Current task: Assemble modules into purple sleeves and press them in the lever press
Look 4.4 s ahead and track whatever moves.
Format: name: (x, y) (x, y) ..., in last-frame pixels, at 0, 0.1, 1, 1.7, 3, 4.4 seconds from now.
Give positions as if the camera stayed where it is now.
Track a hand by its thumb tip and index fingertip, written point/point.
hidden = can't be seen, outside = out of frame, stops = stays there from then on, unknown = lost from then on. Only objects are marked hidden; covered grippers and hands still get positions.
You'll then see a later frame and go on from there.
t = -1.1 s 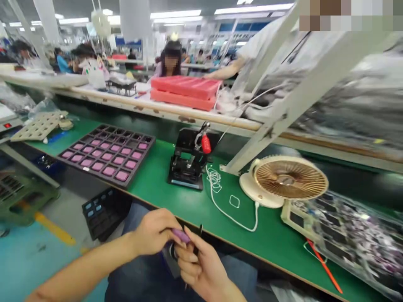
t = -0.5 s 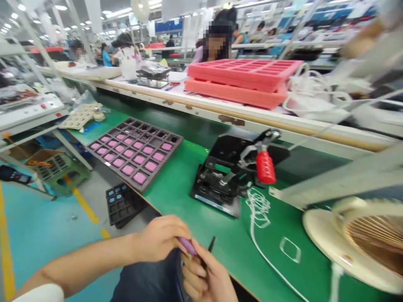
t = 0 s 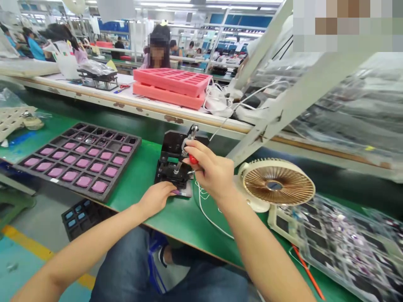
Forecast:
black tweezers: hidden hidden hidden hidden (218, 117) (207, 234)
red-handled press lever: (193, 158) (198, 156) (206, 105) (206, 105) (207, 120) (195, 153)
purple watch module: (176, 192) (176, 192) (170, 178) hidden (175, 177) hidden
purple watch module: hidden hidden (181, 182) (111, 149) (115, 145) (115, 145)
left hand: (176, 192)/(180, 190) (176, 192)/(180, 190) (166, 183)/(173, 178) (175, 188)/(181, 182) (147, 210)/(156, 200) (125, 168)/(127, 165)
right hand: (189, 157)/(185, 146) (192, 148)/(187, 139) (188, 188)/(180, 178) (109, 150)/(115, 146) (204, 103)/(192, 106) (193, 231)/(193, 226)

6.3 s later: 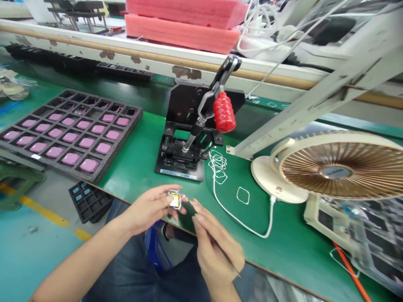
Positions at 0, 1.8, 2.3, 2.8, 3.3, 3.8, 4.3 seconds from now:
black tweezers: (214, 239) hidden hidden hidden (257, 301) (212, 280) (211, 280)
purple watch module with yellow battery: (174, 199) (171, 212) (184, 228) (200, 248) (208, 229) (193, 225) (195, 227)
left hand: (178, 197)/(183, 189) (174, 205)/(172, 190) unknown
right hand: (195, 222)/(194, 219) outside outside outside (234, 262)/(231, 252) (216, 251)/(202, 241) (212, 250)/(201, 245)

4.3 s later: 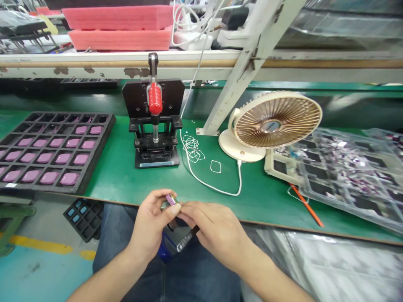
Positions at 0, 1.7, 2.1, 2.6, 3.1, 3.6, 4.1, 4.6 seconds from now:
black tweezers: (189, 237) hidden (249, 267) (199, 237) (198, 257) (187, 246) (181, 246) (178, 216)
purple watch module with yellow battery: (171, 201) (206, 244) (204, 225) (170, 214) (171, 217) (168, 211) (168, 220) (158, 221)
purple back cover: hidden outside (219, 223) (174, 214) (173, 216) (168, 211) (168, 220) (158, 221)
left hand: (178, 206)/(171, 193) (208, 238)/(203, 221) (206, 230)/(201, 209) (173, 225)/(171, 203) (173, 230)/(172, 205) (166, 211)/(166, 198) (162, 215)/(164, 207) (152, 215)/(159, 215)
right hand: (187, 215)/(178, 214) outside (228, 237)/(226, 228) (180, 225)/(176, 214) (184, 228)/(173, 221) (175, 222)/(173, 209) (169, 228)/(172, 237) (164, 207)/(173, 236)

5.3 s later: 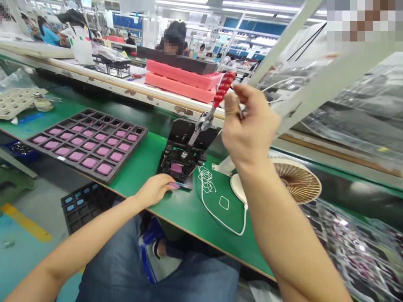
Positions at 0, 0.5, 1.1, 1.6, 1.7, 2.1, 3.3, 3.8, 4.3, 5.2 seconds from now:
black tweezers: (240, 111) (219, 172) (204, 217) (154, 165) (140, 150) (115, 123) hidden hidden hidden (203, 244)
red-handled press lever: (224, 88) (202, 139) stops
purple watch module: (177, 168) (176, 169) (196, 201) (114, 132) (107, 127) hidden (111, 129) stops
purple watch module with yellow battery: (174, 185) (149, 184) (177, 169) hidden hidden hidden hidden hidden hidden hidden
purple watch module with yellow battery: hidden hidden hidden hidden hidden hidden hidden (96, 122) (145, 171) (172, 209)
purple back cover: (174, 185) (149, 184) (177, 169) hidden hidden hidden hidden hidden hidden hidden
left hand: (174, 187)/(178, 188) (150, 187)/(152, 181) (174, 174)/(184, 173) unknown
right hand: (233, 106)/(228, 101) (177, 173)/(175, 163) (195, 209)/(193, 195) (110, 134)/(114, 131) (104, 128)/(110, 126) (115, 124)/(119, 129) unknown

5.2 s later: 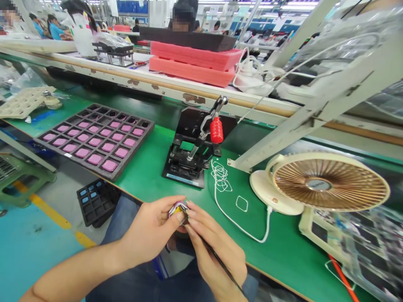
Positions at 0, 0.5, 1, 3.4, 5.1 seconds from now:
black tweezers: (215, 256) (215, 263) (233, 244) hidden outside
purple watch module with yellow battery: (179, 211) (179, 211) (187, 198) hidden (203, 259)
left hand: (189, 212)/(190, 199) (189, 212)/(190, 200) (191, 194)/(191, 191) unknown
right hand: (190, 228)/(185, 222) (189, 229)/(184, 225) (212, 219)/(215, 215) outside (204, 281)/(211, 256)

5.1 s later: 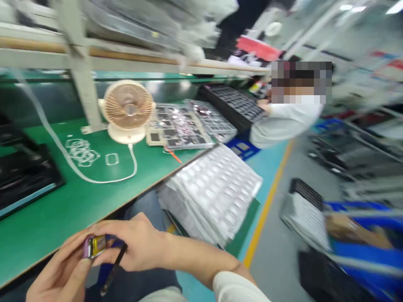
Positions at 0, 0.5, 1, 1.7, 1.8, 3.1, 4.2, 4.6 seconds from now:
black tweezers: (114, 268) (204, 207) (247, 177) (109, 251) (110, 257) (102, 277) (76, 239) hidden
purple watch module with yellow battery: (94, 246) (115, 239) (133, 234) (77, 246) (76, 247) (75, 249) (43, 270) (15, 206)
purple back cover: hidden (233, 178) (230, 173) (82, 243) (80, 245) (76, 248) (43, 270) (15, 206)
right hand: (96, 267)/(93, 239) (229, 177)/(233, 175) (226, 173)/(229, 176) (91, 248)/(86, 241) (91, 250)/(84, 245) (102, 246)/(75, 254) (49, 243)/(78, 256) unknown

